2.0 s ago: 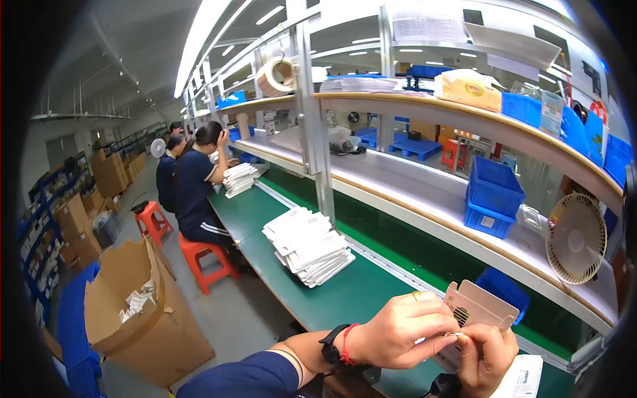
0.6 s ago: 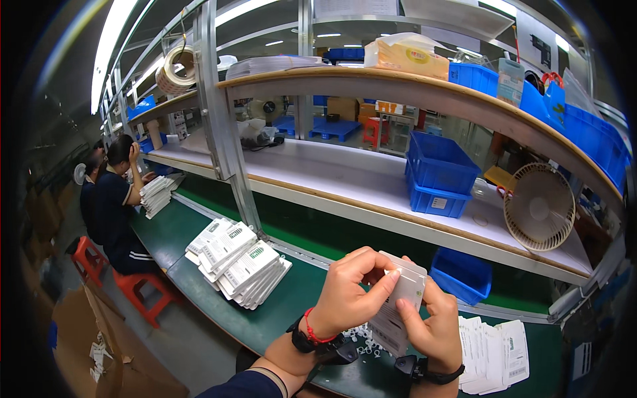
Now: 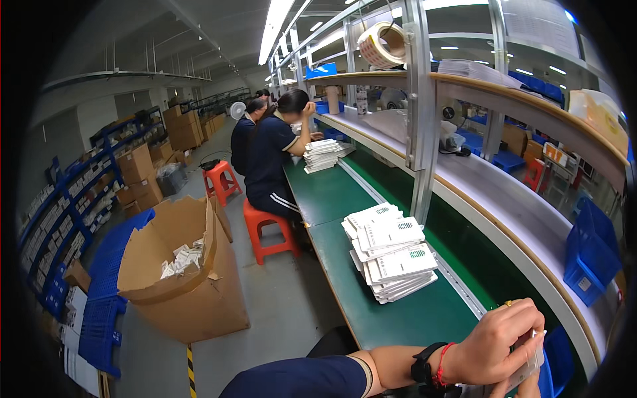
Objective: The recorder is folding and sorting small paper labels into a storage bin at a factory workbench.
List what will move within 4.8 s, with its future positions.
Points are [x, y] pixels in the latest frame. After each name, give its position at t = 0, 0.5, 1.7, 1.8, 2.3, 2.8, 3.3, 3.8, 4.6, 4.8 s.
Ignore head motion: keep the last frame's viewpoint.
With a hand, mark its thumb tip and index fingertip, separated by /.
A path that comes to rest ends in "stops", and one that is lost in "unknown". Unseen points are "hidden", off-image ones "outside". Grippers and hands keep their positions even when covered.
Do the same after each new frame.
flat white printed cardboard package: [526, 364] [544, 357] [546, 367] [545, 368] hidden [558, 377] [537, 355] [536, 359] stops
small white plastic ring clip: [538, 333] [543, 348] outside outside hidden hidden hidden [527, 366] stops
left hand: [532, 334]/[531, 330] [533, 352]/[532, 347] outside outside unknown
right hand: [506, 376]/[538, 339] [541, 370]/[577, 340] [549, 386]/[569, 372] [548, 387]/[564, 376] unknown

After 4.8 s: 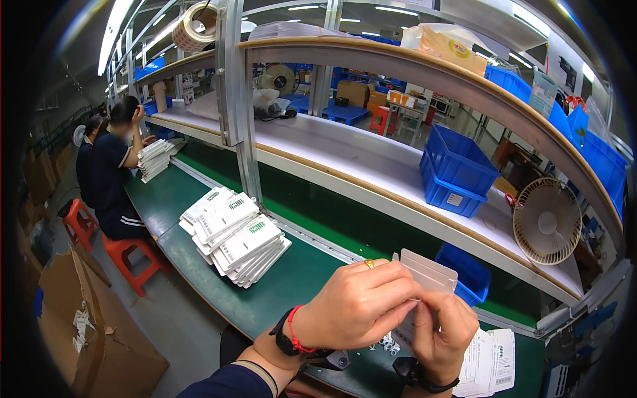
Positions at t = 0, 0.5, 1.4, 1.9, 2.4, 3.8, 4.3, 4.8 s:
flat white printed cardboard package: [422, 291] [422, 291] [424, 289] [417, 275] [411, 270] [434, 296] stops
small white plastic ring clip: [416, 300] hidden hidden hidden hidden hidden [428, 315] [426, 315]
left hand: [409, 305]/[417, 293] [408, 307]/[415, 298] [412, 310]/[425, 298] [389, 304]/[406, 295] [383, 299]/[400, 289] [416, 319]/[422, 310] [417, 316]/[427, 306] [416, 316]/[429, 303]
right hand: [417, 302]/[422, 298] [417, 305]/[422, 299] [422, 305]/[426, 303] [404, 313]/[417, 307] [404, 309]/[411, 302] [431, 316]/[434, 312] [428, 317]/[436, 318] [424, 313]/[431, 311]

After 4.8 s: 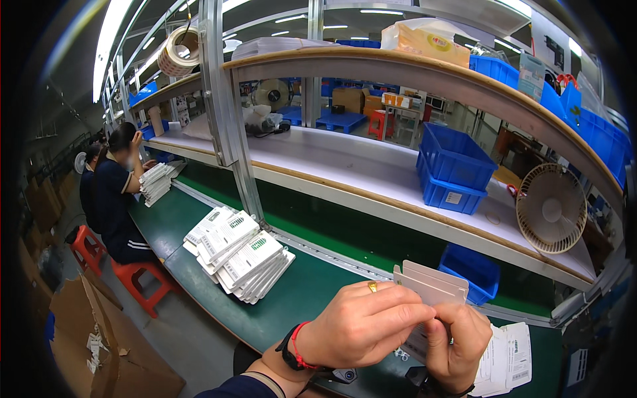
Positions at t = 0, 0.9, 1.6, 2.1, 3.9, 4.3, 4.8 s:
left hand: [416, 322]/[428, 308] [415, 324]/[424, 311] [414, 324]/[428, 305] [416, 330]/[415, 318] [410, 328]/[418, 318] stops
right hand: [425, 318]/[433, 316] [422, 320]/[429, 314] [418, 325]/[424, 315] [421, 324]/[427, 313] [414, 333]/[429, 318] [409, 334]/[427, 320] [421, 323]/[431, 316]

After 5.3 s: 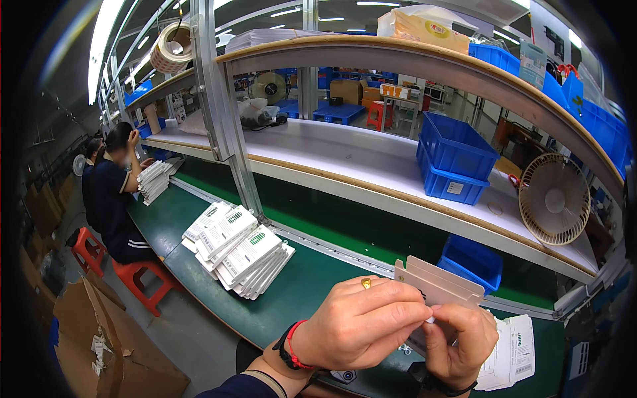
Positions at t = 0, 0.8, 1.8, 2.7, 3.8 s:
flat white printed cardboard package: [436, 297] [433, 299] [430, 299] [432, 299] [403, 293]
left hand: [415, 321]/[427, 311] [422, 330]/[433, 313] [420, 332]/[422, 320] [419, 327]/[425, 318] [389, 329]/[396, 321]
right hand: [422, 321]/[438, 312] [421, 324]/[434, 312] [424, 319]/[436, 311] [425, 317]/[434, 309] [412, 326]/[412, 304]

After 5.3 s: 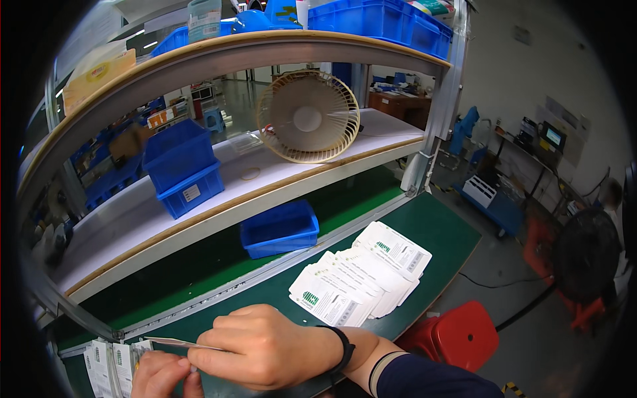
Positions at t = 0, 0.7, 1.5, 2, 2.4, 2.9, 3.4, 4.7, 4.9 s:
flat white printed cardboard package: [184, 345] [206, 329] [204, 322] [176, 337] [173, 338] [174, 338] [175, 346] [172, 349] [175, 344]
small white plastic ring clip: [192, 367] [216, 345] [201, 359] [191, 368] [187, 370] [190, 366] hidden hidden [177, 363]
left hand: [191, 372]/[187, 363] [217, 362]/[208, 352] [218, 358]/[205, 347] [196, 372]/[182, 361] [198, 373]/[185, 362] [195, 369]/[181, 357] [190, 373]/[178, 364] [198, 381]/[179, 370] [187, 374]/[176, 358]
right hand: [218, 368]/[201, 353] [226, 348]/[216, 341] [225, 339]/[221, 331] [205, 360]/[189, 351] [210, 363]/[192, 351] [214, 359]/[198, 351] [210, 369]/[195, 355] [203, 374]/[189, 353] [206, 370]/[190, 349]

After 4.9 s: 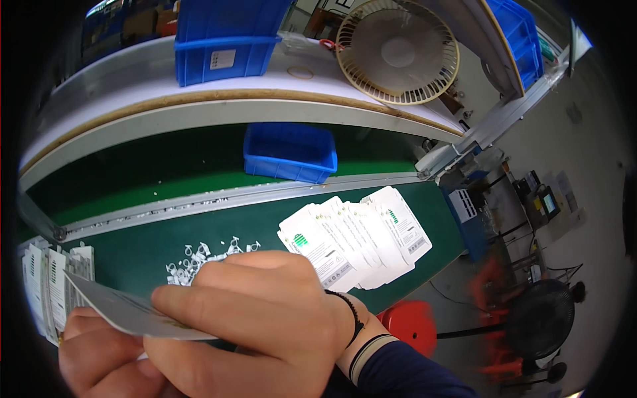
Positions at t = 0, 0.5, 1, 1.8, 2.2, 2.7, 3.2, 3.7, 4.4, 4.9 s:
flat white printed cardboard package: [137, 313] [146, 315] [216, 242] [282, 219] [299, 214] [299, 232] [277, 248] [271, 220] stops
left hand: [159, 369]/[148, 360] [167, 372]/[164, 365] outside unknown
right hand: [189, 360]/[167, 330] [200, 359]/[171, 339] [212, 234]/[209, 214] [291, 206]/[291, 190] [307, 201]/[317, 171] [319, 218]/[320, 178] [294, 232]/[292, 192] [287, 219]/[281, 193] [290, 220]/[279, 200] [289, 221]/[278, 201]

